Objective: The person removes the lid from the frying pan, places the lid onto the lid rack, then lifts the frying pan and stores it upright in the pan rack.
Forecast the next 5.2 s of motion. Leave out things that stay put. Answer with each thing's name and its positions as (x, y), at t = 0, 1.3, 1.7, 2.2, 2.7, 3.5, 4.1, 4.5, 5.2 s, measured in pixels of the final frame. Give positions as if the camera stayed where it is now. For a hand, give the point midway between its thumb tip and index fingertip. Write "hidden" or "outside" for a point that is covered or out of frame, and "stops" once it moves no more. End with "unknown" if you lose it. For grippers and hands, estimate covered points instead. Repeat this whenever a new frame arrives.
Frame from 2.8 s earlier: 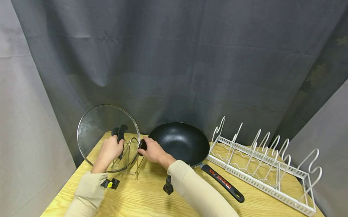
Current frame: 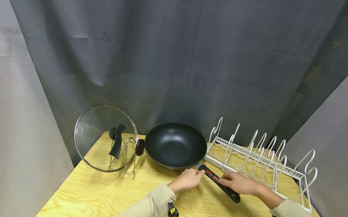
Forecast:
left hand: (206, 174) (214, 167) (213, 165) (213, 163) (211, 165) (207, 169) (204, 170) (201, 171) (196, 172)
right hand: (223, 181) (221, 184) (220, 183) (220, 183) (217, 185) (207, 190) (201, 191) (196, 192) (188, 193)

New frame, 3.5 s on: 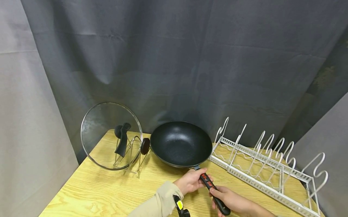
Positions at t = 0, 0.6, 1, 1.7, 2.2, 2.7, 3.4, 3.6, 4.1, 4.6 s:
left hand: (212, 169) (209, 170) (206, 171) (201, 172) (197, 172) (196, 171) (193, 172) (193, 172) (194, 171) (195, 170)
right hand: (213, 191) (207, 192) (202, 192) (194, 193) (187, 191) (185, 192) (179, 190) (178, 190) (180, 192) (182, 194)

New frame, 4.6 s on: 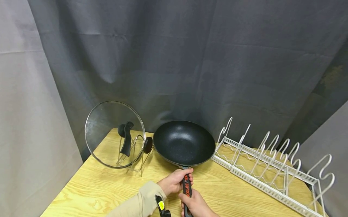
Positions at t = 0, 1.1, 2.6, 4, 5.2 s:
black frying pan: (184, 143) (186, 129) (192, 115) (216, 110) (238, 118)
left hand: (197, 170) (199, 162) (203, 156) (223, 159) (236, 169)
right hand: (184, 193) (185, 188) (191, 188) (204, 186) (216, 190)

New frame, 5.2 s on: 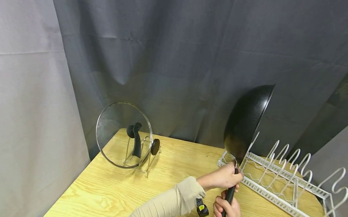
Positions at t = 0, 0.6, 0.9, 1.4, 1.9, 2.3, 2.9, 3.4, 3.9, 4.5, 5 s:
black frying pan: (247, 124) (252, 125) (253, 127) (254, 131) (251, 136) (249, 138) (247, 140) (248, 139) stops
left hand: (244, 176) (248, 178) (248, 179) (245, 181) (242, 183) (242, 184) (243, 183) (245, 181) (246, 178) stops
right hand: (223, 196) (228, 199) (228, 199) (225, 199) (224, 199) (224, 198) (225, 198) (226, 195) (227, 192) stops

